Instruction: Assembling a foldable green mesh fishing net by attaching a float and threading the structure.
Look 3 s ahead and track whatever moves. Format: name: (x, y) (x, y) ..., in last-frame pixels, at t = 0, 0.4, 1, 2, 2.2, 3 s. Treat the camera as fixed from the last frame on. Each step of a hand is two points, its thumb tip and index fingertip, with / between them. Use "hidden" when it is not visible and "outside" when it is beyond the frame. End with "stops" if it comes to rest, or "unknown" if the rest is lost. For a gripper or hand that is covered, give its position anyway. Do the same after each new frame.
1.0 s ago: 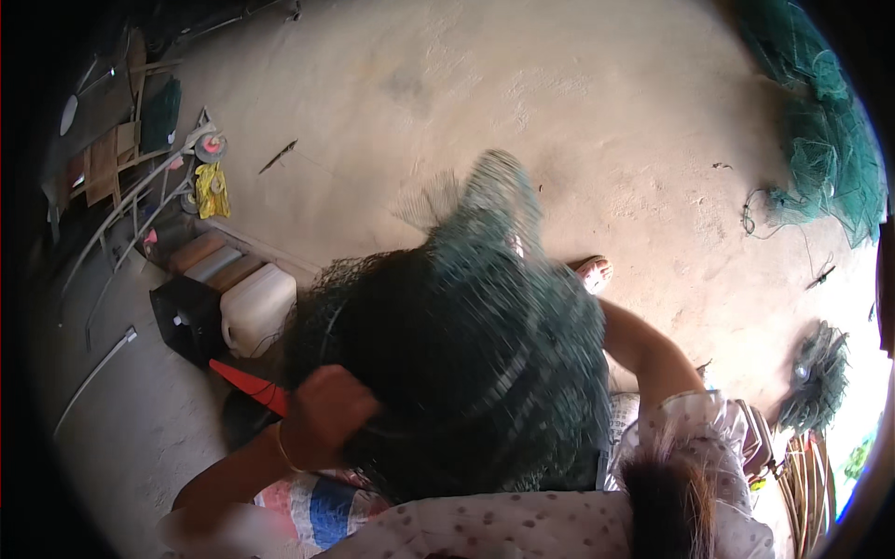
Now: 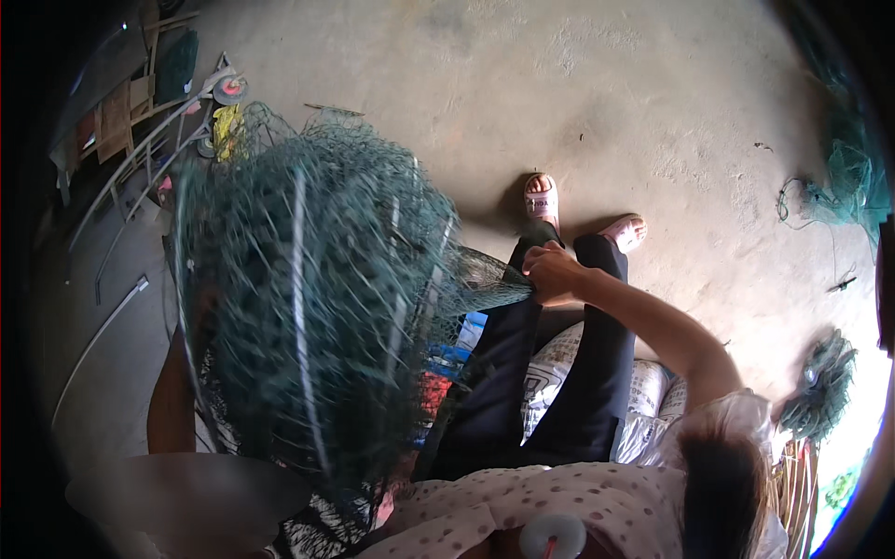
green mesh folding fishing net: (315, 300) (392, 228) (519, 265) (474, 214) (401, 222) (405, 179)
left hand: (215, 271)/(229, 274) (332, 211)/(333, 187) (518, 292)/(520, 264) (485, 258)/(500, 231) (433, 277)/(455, 254) (373, 187)/(367, 169)
right hand: (538, 294)/(536, 284) (514, 360)/(519, 349) (517, 337)/(523, 345) (614, 367)/(612, 360) (636, 236)/(637, 235) (625, 328)/(628, 329)

